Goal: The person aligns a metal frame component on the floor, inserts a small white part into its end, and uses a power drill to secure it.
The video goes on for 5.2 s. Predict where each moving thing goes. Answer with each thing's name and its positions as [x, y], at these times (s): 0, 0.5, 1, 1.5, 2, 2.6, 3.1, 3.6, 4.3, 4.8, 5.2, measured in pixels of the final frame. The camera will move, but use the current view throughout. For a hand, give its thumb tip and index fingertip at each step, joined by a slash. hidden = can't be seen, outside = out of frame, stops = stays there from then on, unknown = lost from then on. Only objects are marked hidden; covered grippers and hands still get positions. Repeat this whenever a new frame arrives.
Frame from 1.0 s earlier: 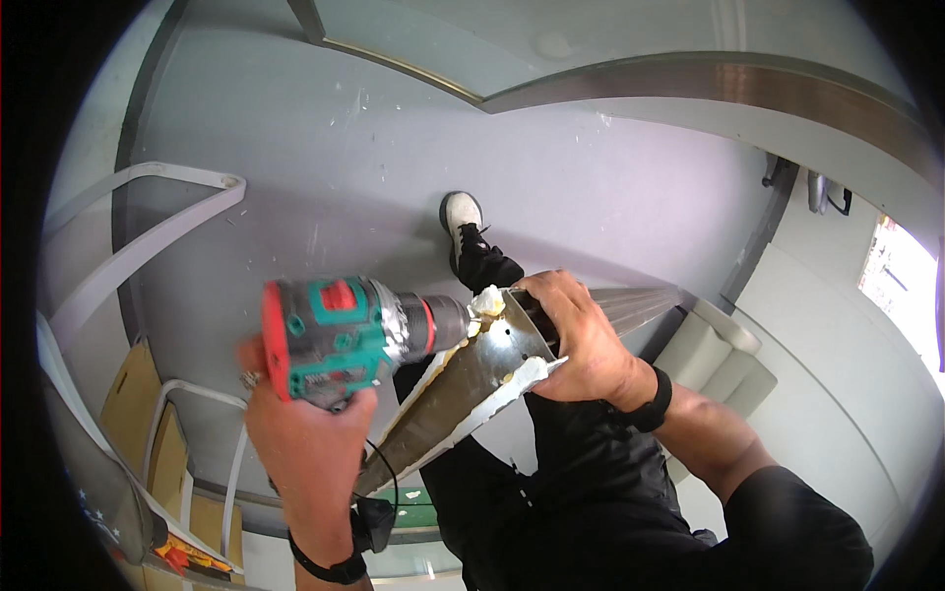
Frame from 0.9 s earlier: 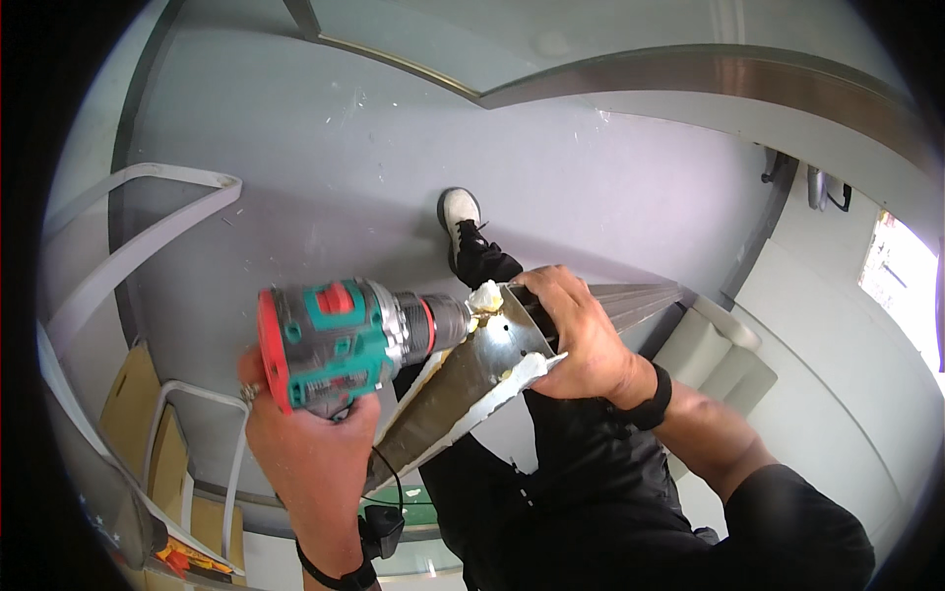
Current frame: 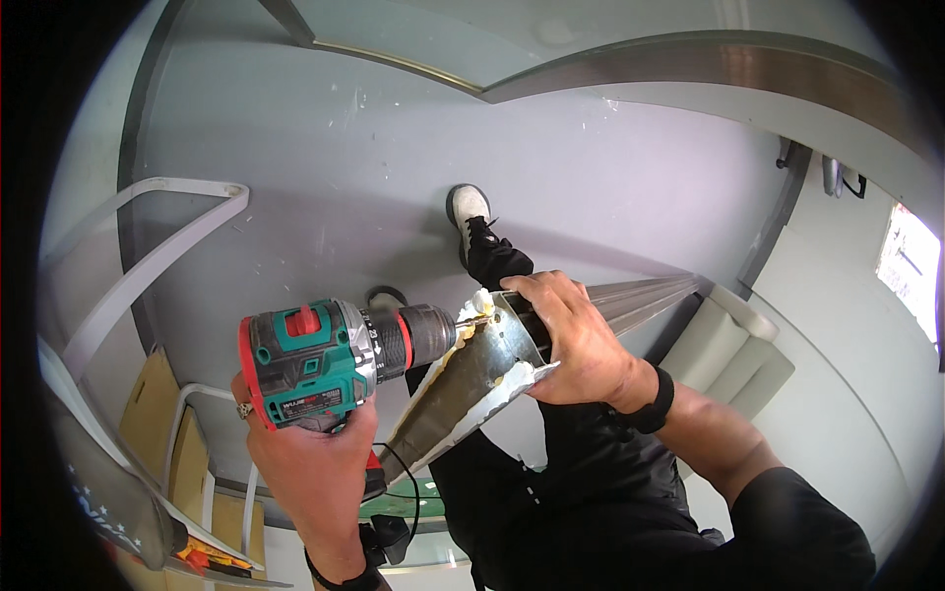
teal and red cordless drill: [328, 359] [330, 363] [343, 354] [350, 361] [348, 351] [332, 346] [342, 350] [349, 354] [349, 327] [343, 316] [350, 350]
L-shaped metal frame: [480, 369] [483, 368] [480, 362] [484, 370] [481, 364] [483, 358] [485, 358] [485, 359] [485, 354] [484, 346] [493, 355]
left hand: [357, 399]/[292, 366] [357, 395]/[296, 362] [362, 387]/[312, 356] [364, 384]/[306, 353] [366, 396]/[301, 366] [352, 392]/[288, 338] [363, 391]/[304, 346] [362, 372]/[306, 333] [351, 372]/[305, 325] [353, 367]/[301, 320] [359, 380]/[305, 347]
right hand: [512, 369]/[509, 283] [526, 368]/[503, 287] [527, 362]/[503, 288] [534, 372]/[508, 293] [521, 366]/[501, 285] [524, 366]/[502, 283] [523, 363]/[500, 280] [523, 364]/[500, 280] [527, 360]/[498, 279] [524, 349]/[497, 270] [533, 359]/[499, 278]

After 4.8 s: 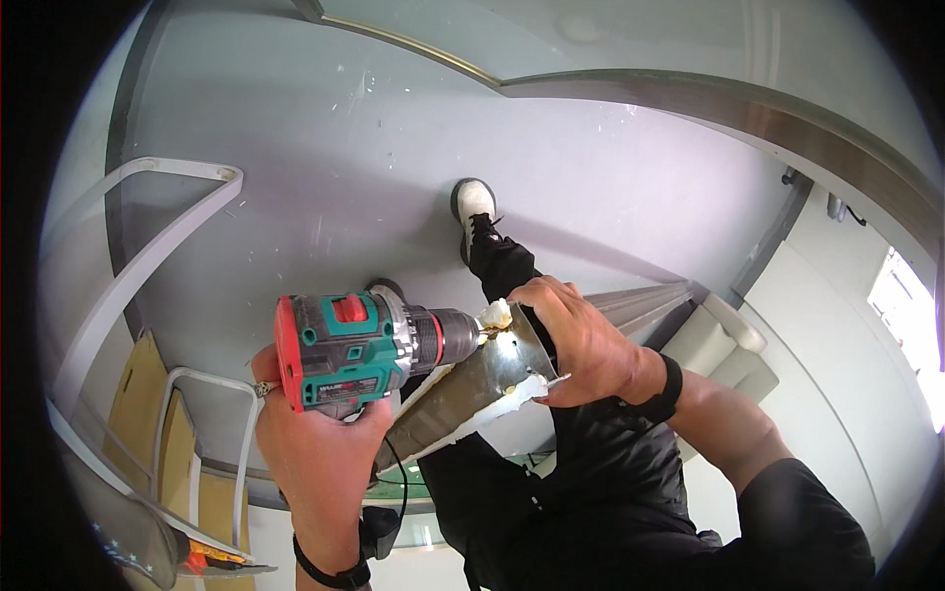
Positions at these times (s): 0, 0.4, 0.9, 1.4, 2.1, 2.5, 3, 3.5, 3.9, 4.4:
teal and red cordless drill: [359, 347] [367, 382] [378, 347] [198, 479] [278, 536] [305, 306] [322, 303] [311, 314] [319, 319] [303, 322]
L-shaped metal frame: [493, 377] [500, 385] [478, 363] [449, 308] [454, 296] [475, 309] [471, 337] [461, 336] [466, 343] [481, 339]
left hand: [368, 396]/[317, 353] [375, 411]/[322, 379] [405, 412]/[373, 350] [247, 498]/[222, 477] [300, 557]/[259, 534] [337, 364]/[329, 342] [340, 352]/[337, 318] [323, 348]/[327, 323] [322, 322]/[320, 299] [301, 296]/[311, 291]
right hand: [529, 378]/[512, 308] [537, 387]/[513, 315] [522, 350]/[520, 271] [493, 302]/[493, 237] [492, 289]/[493, 233] [503, 308]/[510, 248] [502, 338]/[504, 271] [493, 332]/[498, 266] [496, 351]/[496, 268] [559, 362]/[587, 335]

